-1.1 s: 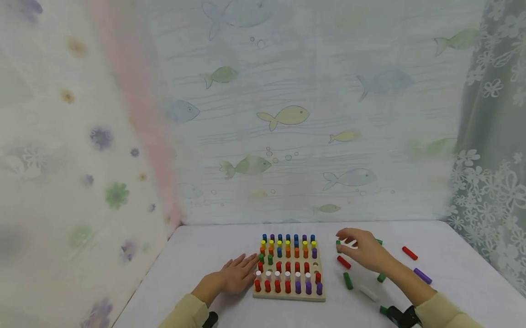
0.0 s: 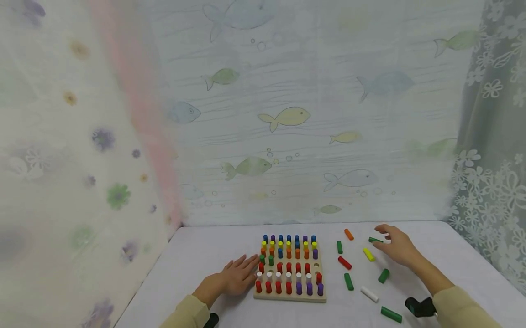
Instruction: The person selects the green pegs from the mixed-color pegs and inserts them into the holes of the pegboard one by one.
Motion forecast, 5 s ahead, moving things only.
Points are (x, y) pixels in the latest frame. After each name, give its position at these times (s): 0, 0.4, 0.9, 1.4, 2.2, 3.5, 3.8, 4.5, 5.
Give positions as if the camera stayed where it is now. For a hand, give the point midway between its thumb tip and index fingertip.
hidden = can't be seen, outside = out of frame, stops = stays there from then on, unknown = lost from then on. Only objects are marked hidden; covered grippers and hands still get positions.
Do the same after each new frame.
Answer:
green wooden peg: (376, 241) (376, 241) (376, 241) (375, 241) (373, 241) (369, 236) (365, 237) (354, 239) (344, 240)
right hand: (372, 236) (374, 237) (374, 240) (375, 241) (374, 242) (367, 237) (362, 238) (351, 240) (342, 241)

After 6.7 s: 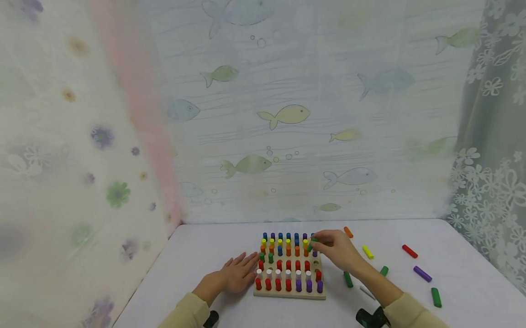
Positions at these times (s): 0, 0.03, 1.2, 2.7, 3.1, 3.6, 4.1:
green wooden peg: (311, 244) (311, 245) (287, 252) (280, 254) stops
right hand: (309, 241) (308, 241) (283, 249) (276, 253) (275, 255) (274, 256) (279, 254)

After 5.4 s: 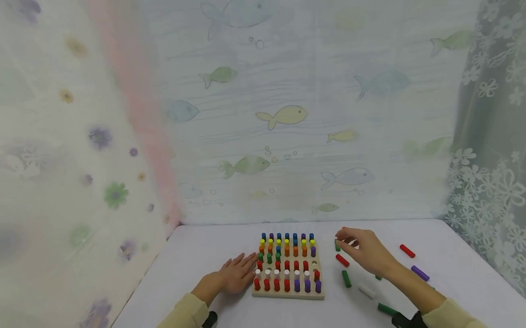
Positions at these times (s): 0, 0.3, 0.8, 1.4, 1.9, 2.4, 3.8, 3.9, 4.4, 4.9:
green wooden peg: (379, 277) (379, 277) (379, 277) (379, 277) (381, 274) (378, 273) (371, 272) (371, 271) (365, 270) (352, 262)
right hand: (333, 243) (343, 244) (359, 249) (373, 256) (380, 264) (373, 266) (364, 267) (363, 267) (358, 263) (348, 256)

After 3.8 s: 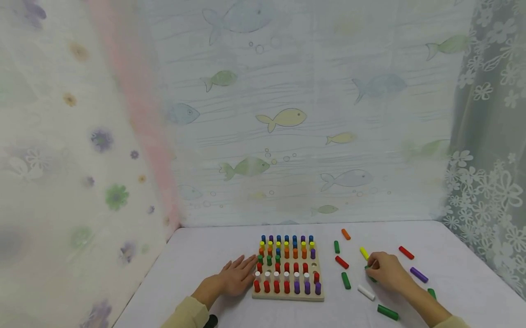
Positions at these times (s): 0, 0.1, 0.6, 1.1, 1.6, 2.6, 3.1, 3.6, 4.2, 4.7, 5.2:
green wooden peg: (371, 273) (370, 272) (365, 271) (351, 263) (337, 256) (313, 253) (301, 254) (293, 255) (288, 258) stops
right hand: (363, 268) (363, 268) (358, 264) (347, 257) (335, 252) (310, 248) (299, 249) (290, 251) (286, 255) stops

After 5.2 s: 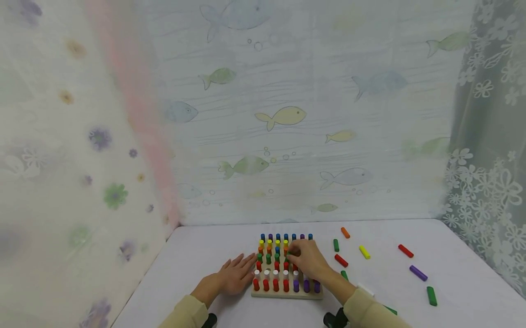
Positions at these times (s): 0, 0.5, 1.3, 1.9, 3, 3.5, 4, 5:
right hand: (283, 255) (281, 257) (286, 255) (301, 254) (334, 243) (338, 236) (335, 239) (330, 242)

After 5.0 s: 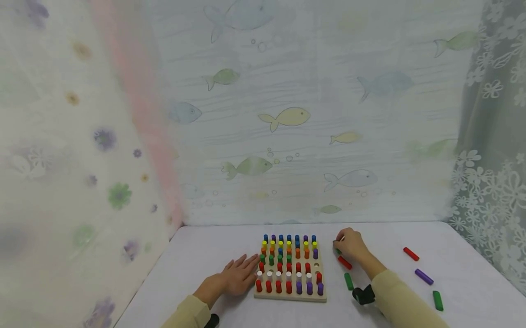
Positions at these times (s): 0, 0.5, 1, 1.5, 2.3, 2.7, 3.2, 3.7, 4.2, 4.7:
green wooden peg: (338, 249) (336, 246) (335, 243) (335, 243) (337, 245) (333, 248) (323, 251) (314, 253) (307, 254) (304, 256)
right hand: (334, 244) (333, 241) (334, 239) (334, 239) (335, 241) (332, 244) (322, 248) (313, 248) (305, 250) (301, 253)

